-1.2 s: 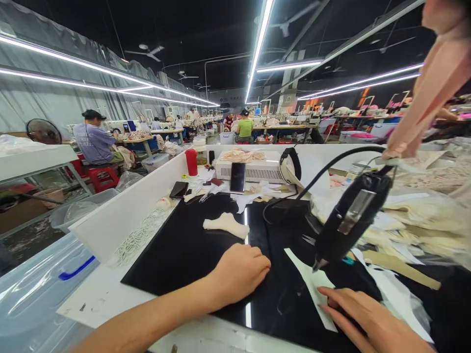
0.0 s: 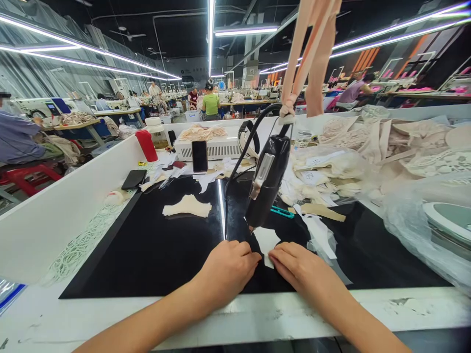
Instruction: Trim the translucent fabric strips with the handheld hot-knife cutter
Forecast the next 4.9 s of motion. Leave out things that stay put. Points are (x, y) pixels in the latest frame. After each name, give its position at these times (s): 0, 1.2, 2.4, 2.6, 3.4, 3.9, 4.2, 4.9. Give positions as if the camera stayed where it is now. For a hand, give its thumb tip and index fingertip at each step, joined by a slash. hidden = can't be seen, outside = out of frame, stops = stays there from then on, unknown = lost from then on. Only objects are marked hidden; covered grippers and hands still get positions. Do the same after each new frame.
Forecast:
translucent fabric piece: hidden hidden (231, 270) (225, 270) (218, 272) (214, 269) (217, 260) (219, 252)
left hand: (255, 262)/(259, 261) (259, 266)/(266, 261) (232, 251)/(228, 253) (222, 250)/(217, 254) (217, 252)/(214, 257) (216, 242)/(215, 256) (214, 256)/(215, 267) (201, 260)/(188, 277)
right hand: (273, 255)/(271, 265) (273, 192)/(271, 194) unknown

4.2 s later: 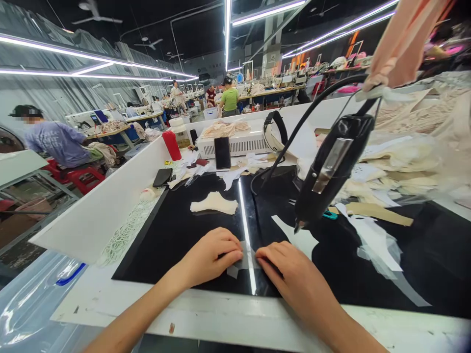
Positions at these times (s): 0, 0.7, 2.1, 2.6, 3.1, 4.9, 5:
translucent fabric piece: hidden hidden (374, 257) (419, 272) (327, 287) (256, 264) (256, 264)
left hand: (241, 254)/(242, 265) (227, 256)/(215, 272) (236, 264)/(246, 262) (312, 295)/(325, 300) (348, 302)/(340, 281) (236, 250)/(235, 252) (234, 250)/(233, 251)
right hand: (259, 257)/(255, 263) (267, 256)/(262, 257) (381, 247)/(365, 247) (414, 247)/(394, 248) (342, 284)/(334, 297) (287, 267)/(285, 269) (286, 271)/(285, 268)

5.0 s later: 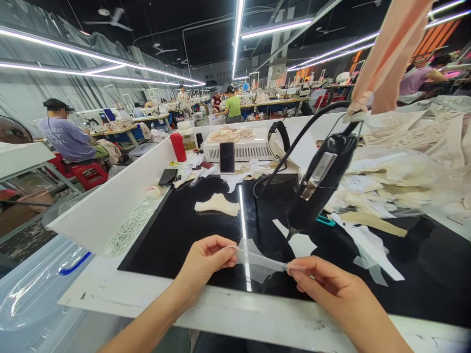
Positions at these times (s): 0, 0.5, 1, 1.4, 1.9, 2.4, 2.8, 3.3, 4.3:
translucent fabric piece: (259, 263) (262, 268) (262, 283) (272, 277) (255, 275) (254, 253) stops
left hand: (240, 248)/(237, 249) (244, 261)/(243, 261) (257, 285)/(268, 286) (277, 286)/(270, 278) (266, 274)/(259, 282) (249, 250)/(250, 251) (240, 252)/(239, 259) (242, 257)/(239, 264) (244, 259)/(252, 261)
right hand: (288, 271)/(287, 269) (290, 278)/(287, 269) (269, 284)/(260, 283) (271, 264)/(266, 270) (294, 267)/(285, 253) (265, 254)/(262, 259) (263, 256)/(255, 252) (262, 259)/(255, 256) (260, 254)/(256, 259)

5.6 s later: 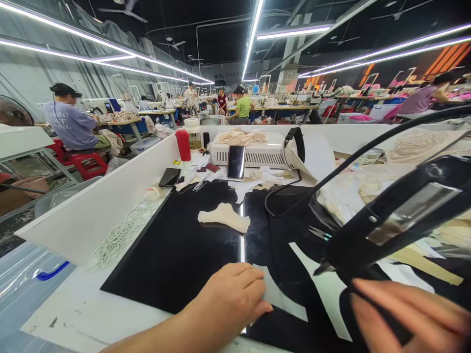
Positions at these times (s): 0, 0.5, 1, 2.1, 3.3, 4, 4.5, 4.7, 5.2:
black handheld hot-knife cutter: (403, 218) (377, 217) (356, 217) (328, 214) (339, 211) (397, 268) (420, 281) (445, 268) (456, 265)
left hand: (276, 310)/(266, 293) (280, 319)/(266, 301) (278, 319)/(267, 299) (277, 316)/(268, 298) (285, 327)/(270, 295) (284, 335)/(272, 295) (281, 331)/(272, 294) (278, 325)/(272, 294) (281, 320)/(281, 301)

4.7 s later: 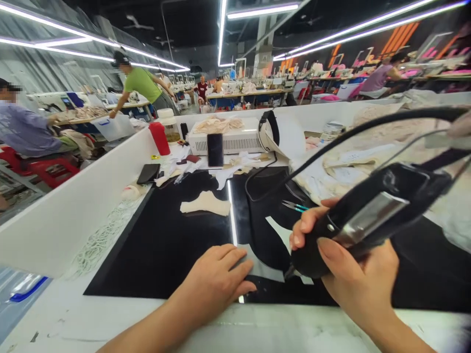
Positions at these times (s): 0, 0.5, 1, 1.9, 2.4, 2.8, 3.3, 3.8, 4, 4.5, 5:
black handheld hot-knife cutter: (368, 216) (374, 212) (368, 213) (375, 221) (313, 222) (286, 217) (264, 205) (249, 209) (247, 208) (252, 214) (288, 226)
translucent fabric piece: (254, 263) (254, 263) (254, 263) (254, 263) (254, 263) (254, 263) (254, 263) (254, 263) (254, 263) (254, 263) (233, 270)
left hand: (259, 290)/(254, 266) (260, 286)/(260, 270) (279, 288)/(279, 281) (277, 295)/(274, 285) (213, 280)/(220, 265) (206, 283)/(211, 264) (217, 284)/(217, 268) (208, 270)/(217, 264) (208, 269)/(216, 265) (208, 268)/(217, 264) (216, 282)/(225, 275)
right hand: (317, 238)/(325, 209) (320, 231)/(330, 203) (314, 226)/(324, 207) (326, 233)/(329, 208) (281, 234)/(284, 211) (251, 231)/(260, 208) (227, 225)/(243, 203) (215, 226)/(233, 204) (215, 224)/(232, 205) (216, 234)/(232, 212) (253, 238)/(259, 216)

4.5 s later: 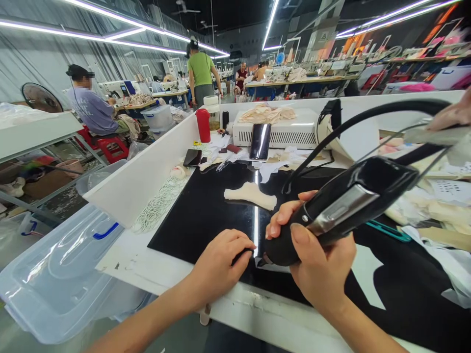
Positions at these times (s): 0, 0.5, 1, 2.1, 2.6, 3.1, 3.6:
black handheld hot-knife cutter: (340, 208) (391, 230) (401, 218) (385, 187) (391, 188) (390, 193) (389, 203)
translucent fabric piece: (276, 268) (280, 260) (286, 257) (295, 262) stops
left hand: (250, 253)/(259, 252) (256, 268)/(266, 264) (264, 277)/(270, 274) (285, 291)/(287, 242) (286, 295)/(290, 243) stops
right hand: (288, 220)/(303, 203) (335, 234)/(339, 212) (343, 224)/(354, 205) (328, 201)/(341, 184) (331, 202)/(345, 187) (332, 207)/(344, 191) (329, 215)/(340, 196)

